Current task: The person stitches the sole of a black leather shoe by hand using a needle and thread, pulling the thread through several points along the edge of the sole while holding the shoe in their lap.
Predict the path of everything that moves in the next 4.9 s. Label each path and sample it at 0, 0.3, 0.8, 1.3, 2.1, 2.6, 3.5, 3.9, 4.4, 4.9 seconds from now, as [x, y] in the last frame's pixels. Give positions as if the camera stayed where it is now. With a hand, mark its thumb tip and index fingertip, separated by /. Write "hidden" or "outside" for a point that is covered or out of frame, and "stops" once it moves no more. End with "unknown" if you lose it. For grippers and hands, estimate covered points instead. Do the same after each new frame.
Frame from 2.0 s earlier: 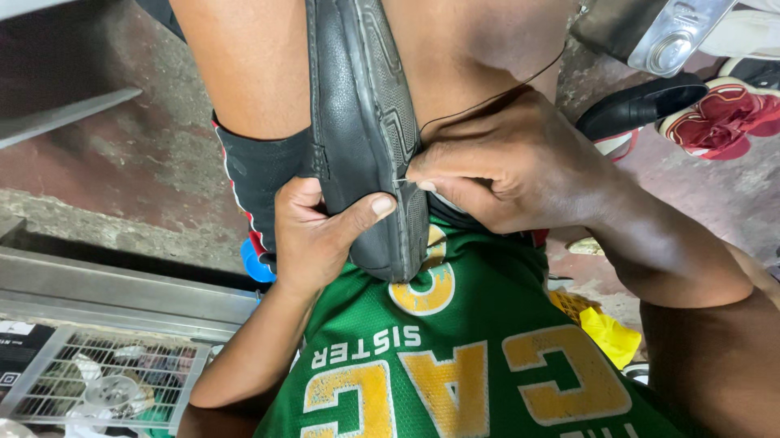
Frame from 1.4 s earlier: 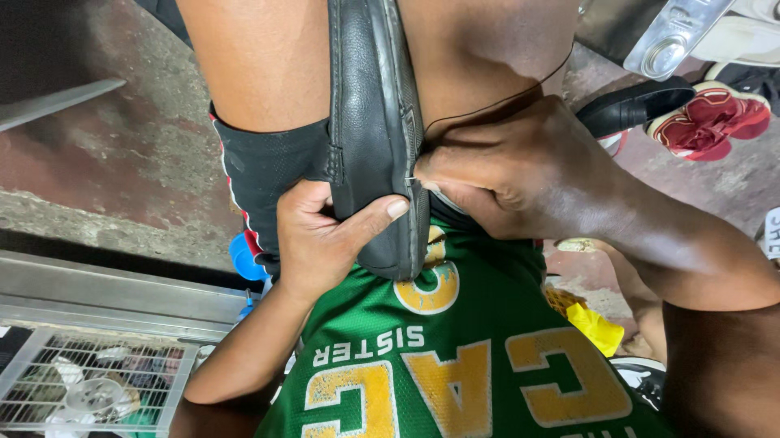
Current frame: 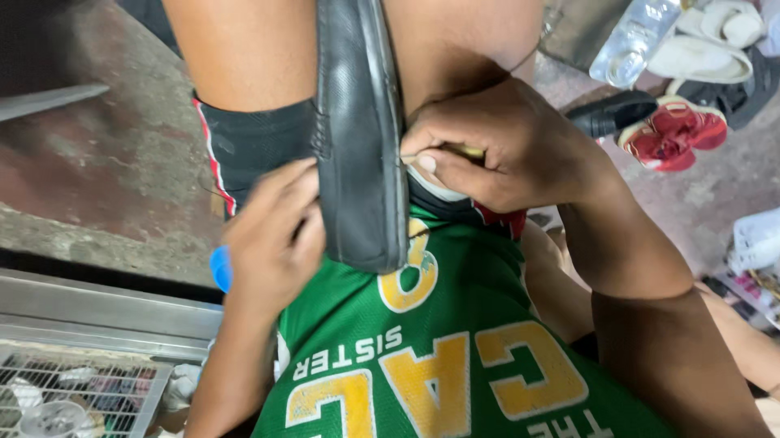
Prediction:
black leather shoe: [361, 128] [364, 124] [361, 128] [358, 132] [367, 134] [369, 138] [368, 118] [362, 97] [370, 78] [371, 85]
stitching awl needle: [457, 152] [466, 158] [425, 166] [415, 168] [423, 153] [481, 146] [442, 185] [510, 192] [475, 190] [440, 187]
black thread: [518, 67] [500, 86] [491, 86] [487, 89] [483, 97] [473, 102] [503, 86] [417, 190] [470, 122] [492, 93]
left hand: [308, 211]/[311, 184] [269, 214]/[269, 216] [326, 184]/[344, 182] [344, 186]/[357, 192] [352, 188]/[369, 186] [300, 196]/[316, 185] [346, 172]/[329, 157] [419, 207]/[418, 108] [438, 219]/[412, 96] [393, 212]/[388, 162]
right hand: [423, 163]/[409, 157] [431, 166]/[413, 158] [435, 173]/[421, 161] [434, 174]/[414, 162] [409, 186]/[460, 167] [474, 146]/[528, 142] [418, 169]/[425, 157] [449, 211]/[458, 205] [731, 39]/[712, 30] [456, 184]/[444, 133]

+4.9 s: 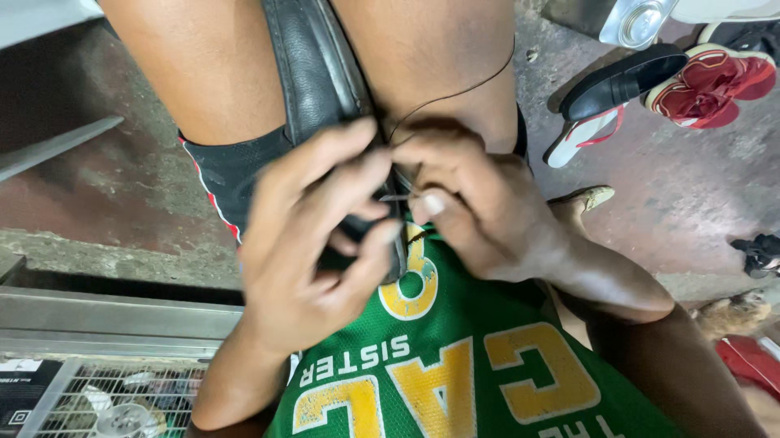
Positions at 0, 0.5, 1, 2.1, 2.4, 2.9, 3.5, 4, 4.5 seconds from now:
black leather shoe: [327, 97] [344, 148] [343, 144] [335, 146] [344, 138] [346, 129] [339, 113] [336, 131] [333, 139]
stitching awl needle: [412, 195] [429, 192] [426, 185] [514, 115] [551, 86] [461, 122] [495, 168] [523, 206] [484, 162]
black thread: [451, 95] [437, 110] [455, 107] [468, 110] [453, 139] [485, 59] [496, 44] [406, 229] [422, 147]
left hand: [367, 223]/[349, 176] [333, 211]/[334, 215] [215, 215]/[211, 265] [314, 192]/[293, 241] [344, 206]/[342, 174] [369, 205]/[362, 189] [356, 196]/[353, 173] [302, 214]/[321, 144] [316, 230]/[326, 158]
right hand: [429, 189]/[410, 138] [374, 231]/[386, 122] [366, 220]/[381, 111] [425, 180]/[440, 177] [519, 96]/[514, 132] [421, 134]/[456, 162] [451, 122]/[453, 142] [541, 160]/[501, 142] [514, 186]/[485, 167]

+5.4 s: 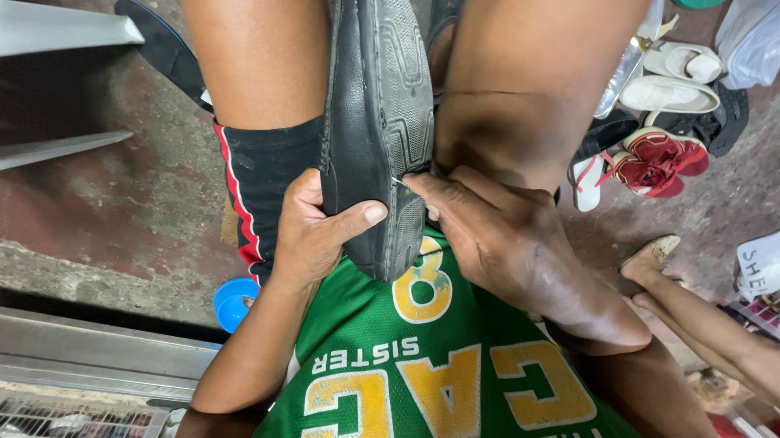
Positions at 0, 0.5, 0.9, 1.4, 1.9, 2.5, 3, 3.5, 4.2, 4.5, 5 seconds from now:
black leather shoe: [378, 131] [374, 140] [375, 148] [377, 142] [380, 144] [381, 139] [370, 144] [378, 147] [378, 153] [380, 145] [400, 117]
stitching awl needle: [405, 184] [411, 172] [411, 177] [446, 168] [457, 156] [471, 157] [418, 170] [421, 169] [474, 154] [485, 173] [464, 221]
black thread: [500, 94] hidden hidden hidden [269, 189] [328, 189] hidden hidden [451, 151] [459, 144] [514, 142]
left hand: [381, 211]/[374, 181] [389, 207]/[388, 188] [393, 212]/[391, 198] [329, 213]/[334, 208] [194, 202]/[179, 194] [237, 223]/[255, 229] [353, 173]/[373, 169] [382, 177]/[397, 191] [341, 194]/[355, 173] [313, 204]/[312, 195] [422, 181]/[422, 171]
right hand: [436, 209]/[412, 177] [438, 177]/[419, 169] [419, 179]/[423, 176] [434, 168]/[425, 164] [439, 162]/[420, 156] [443, 166]/[427, 161] [434, 176]/[423, 164] [428, 172]/[425, 162] [466, 162]/[517, 159] [474, 185]/[516, 185] [446, 237]/[459, 202]

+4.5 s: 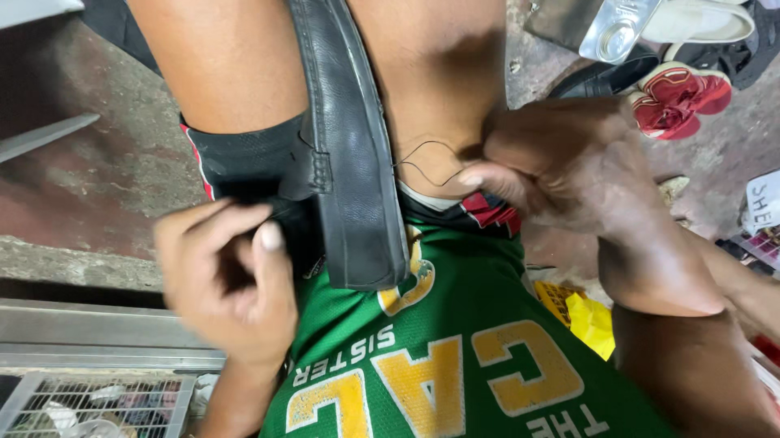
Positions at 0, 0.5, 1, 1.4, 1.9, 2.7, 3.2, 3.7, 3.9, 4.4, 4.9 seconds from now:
black leather shoe: [349, 140] [360, 113] [348, 131] [341, 109] [330, 89] [339, 139] [352, 136] stops
stitching awl needle: [473, 158] [451, 217] [434, 189] [485, 202] [475, 193] [460, 179] [427, 178] [432, 173] [434, 180] [437, 153] [537, 134]
black thread: [429, 146] [415, 181] [369, 167] [395, 203] [451, 88] [404, 120] [429, 92] [435, 86] [431, 98] [451, 72] [462, 144]
left hand: [281, 216]/[277, 207] [396, 184]/[393, 174] [295, 176]/[290, 148] [410, 218]/[403, 123] [416, 220]/[378, 104] [278, 226]/[295, 199] [235, 203]/[222, 262] [204, 196]/[199, 234] [301, 224]/[294, 198] [329, 185]/[327, 205] [341, 195]/[348, 175]
right hand: [460, 175]/[510, 169] [433, 236]/[444, 197] [405, 180]/[413, 174] [418, 216]/[421, 207] [683, 27]/[668, 32] [425, 222]/[440, 112] [368, 214]/[390, 98] [373, 209]/[389, 92] [390, 214]/[412, 74] [396, 219]/[412, 94] [490, 135]/[489, 149]

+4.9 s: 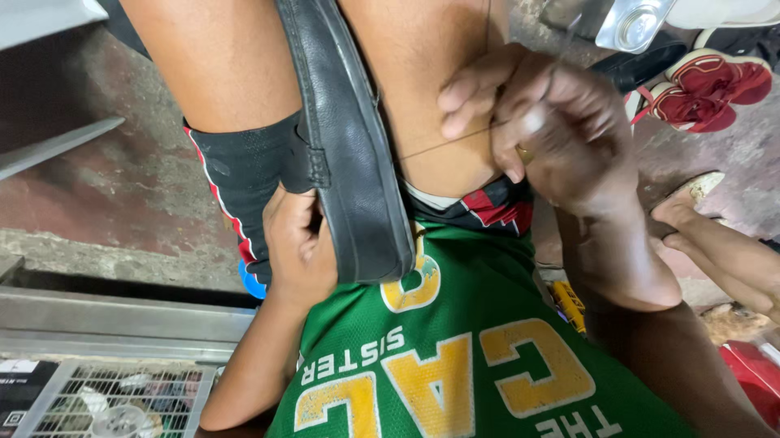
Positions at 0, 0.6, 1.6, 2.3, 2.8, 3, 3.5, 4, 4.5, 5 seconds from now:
black leather shoe: [346, 140] [341, 132] [326, 148] [319, 135] [336, 140] [338, 139] [333, 140] [370, 145] [375, 139] [345, 138]
stitching awl needle: [534, 128] [457, 116] hidden [370, 188] [378, 180] [376, 177] [423, 162] [465, 132] [475, 131] [394, 168]
black thread: [457, 140] [419, 75] [452, 101] [438, 86] [408, 78] [411, 74] [409, 53] [442, 32] [425, 52] [404, 46]
left hand: [338, 195]/[344, 174] [353, 197]/[358, 193] [306, 220]/[306, 179] [327, 209]/[329, 174] [361, 206]/[356, 181] [363, 204]/[358, 182] [292, 211]/[300, 196] [148, 224]/[157, 230] [280, 220]/[277, 224] [316, 185]/[338, 173]
right hand: [483, 131]/[484, 144] [407, 127]/[437, 153] [457, 186]/[429, 182] [420, 205]/[383, 182] [422, 177]/[387, 176] [409, 183]/[382, 171] [379, 168]/[384, 166] [430, 151]/[416, 146] [439, 150]/[428, 140] [408, 169]/[399, 160]

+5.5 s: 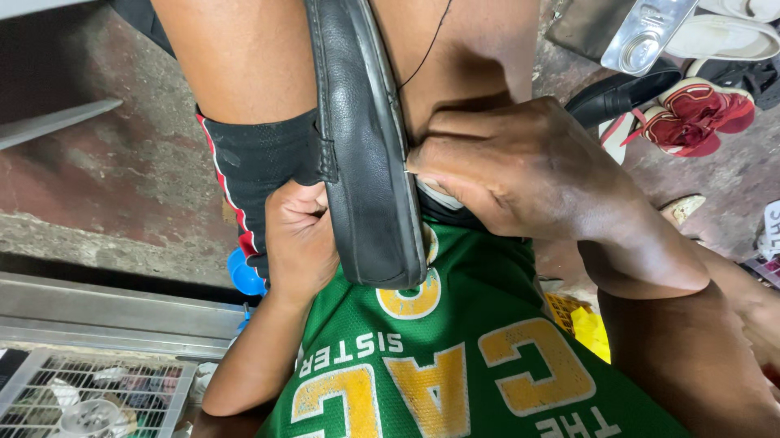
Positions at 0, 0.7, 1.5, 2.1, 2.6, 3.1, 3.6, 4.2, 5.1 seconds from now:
black leather shoe: [366, 140] [369, 141] [389, 119] [374, 123] [357, 99] [364, 96] [360, 90] [356, 90] [362, 137]
stitching awl needle: [412, 168] [436, 157] [495, 157] [461, 182] [497, 195] [638, 83] [464, 197] [527, 153] [450, 180]
black thread: [427, 55] [420, 48] [450, 140] [418, 89] [415, 190] [484, 139] [425, 196] [473, 124] [426, 97]
left hand: [358, 190]/[370, 180] [368, 195]/[380, 185] [413, 219]/[387, 199] [338, 174]/[326, 151] [421, 207]/[410, 106] [395, 184]/[364, 111] [449, 216]/[432, 119] [465, 213]/[417, 84] [343, 191]/[316, 228]
right hand: [430, 176]/[424, 169] [424, 190]/[489, 165] [482, 175]/[535, 164] [423, 165]/[424, 125] [440, 205]/[451, 197] [583, 99]/[602, 100] [415, 202]/[420, 178] [558, 151]/[550, 126] [386, 219]/[418, 107]

